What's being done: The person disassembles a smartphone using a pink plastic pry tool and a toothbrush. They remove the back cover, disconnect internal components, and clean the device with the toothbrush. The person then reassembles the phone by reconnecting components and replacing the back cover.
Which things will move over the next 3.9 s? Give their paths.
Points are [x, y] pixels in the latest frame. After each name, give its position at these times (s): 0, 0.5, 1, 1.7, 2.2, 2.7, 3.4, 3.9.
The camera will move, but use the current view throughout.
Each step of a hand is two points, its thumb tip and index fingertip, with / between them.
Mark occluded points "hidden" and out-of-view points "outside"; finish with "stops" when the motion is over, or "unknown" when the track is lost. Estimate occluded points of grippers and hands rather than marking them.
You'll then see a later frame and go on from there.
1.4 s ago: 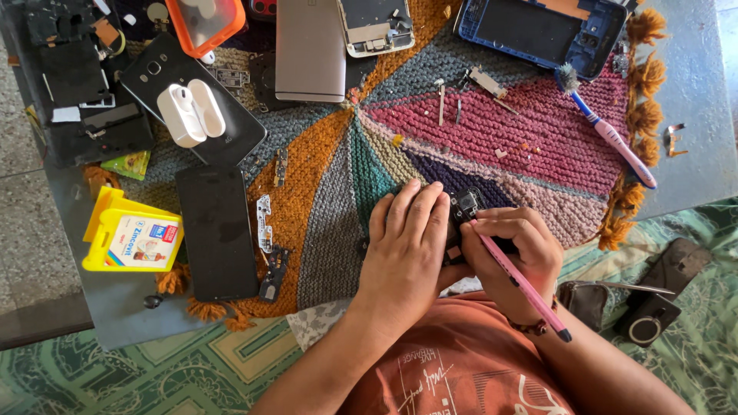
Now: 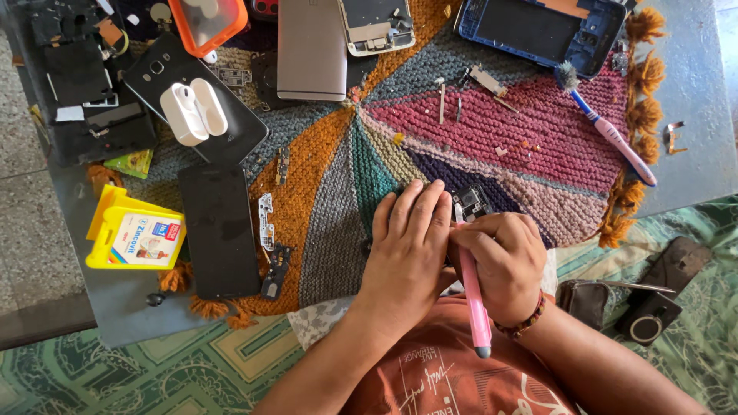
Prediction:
pink pry tool with metal blade: [472, 288] [470, 287] [517, 267] [493, 280] [497, 280] [528, 265] [593, 223] [541, 223]
opened black smartphone with exposed internals: [444, 228] [444, 229] [446, 227] [466, 238] [465, 238] [465, 238] [465, 225] [466, 223]
left hand: [458, 259]/[445, 193] [460, 257]/[447, 192] [445, 296]/[435, 234] [445, 277]/[456, 235] [446, 273]/[455, 232] [443, 276]/[456, 237] [472, 291]/[461, 231] [458, 284]/[460, 231]
right hand: [456, 243]/[457, 231] [458, 245]/[457, 235] [471, 223]/[482, 218] [469, 238]/[470, 227] [473, 243]/[470, 228] [490, 210]/[502, 218] [523, 202]/[538, 196] [481, 206]/[489, 195]

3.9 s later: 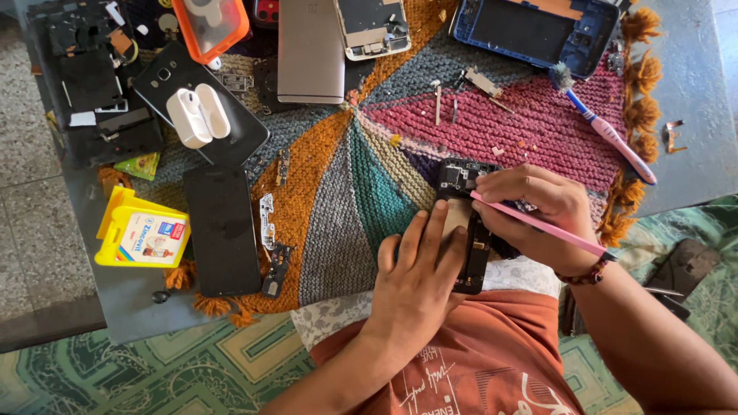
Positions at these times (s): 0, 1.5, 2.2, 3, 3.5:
pink pry tool with metal blade: [539, 225] [526, 231] [510, 250] [507, 250] [534, 223]
left hand: [458, 287]/[459, 233] [451, 261]/[458, 231] stops
right hand: [479, 208]/[486, 197] [473, 216]/[480, 204] [472, 225]/[474, 212] [470, 226]/[469, 212] [477, 208]/[485, 196]

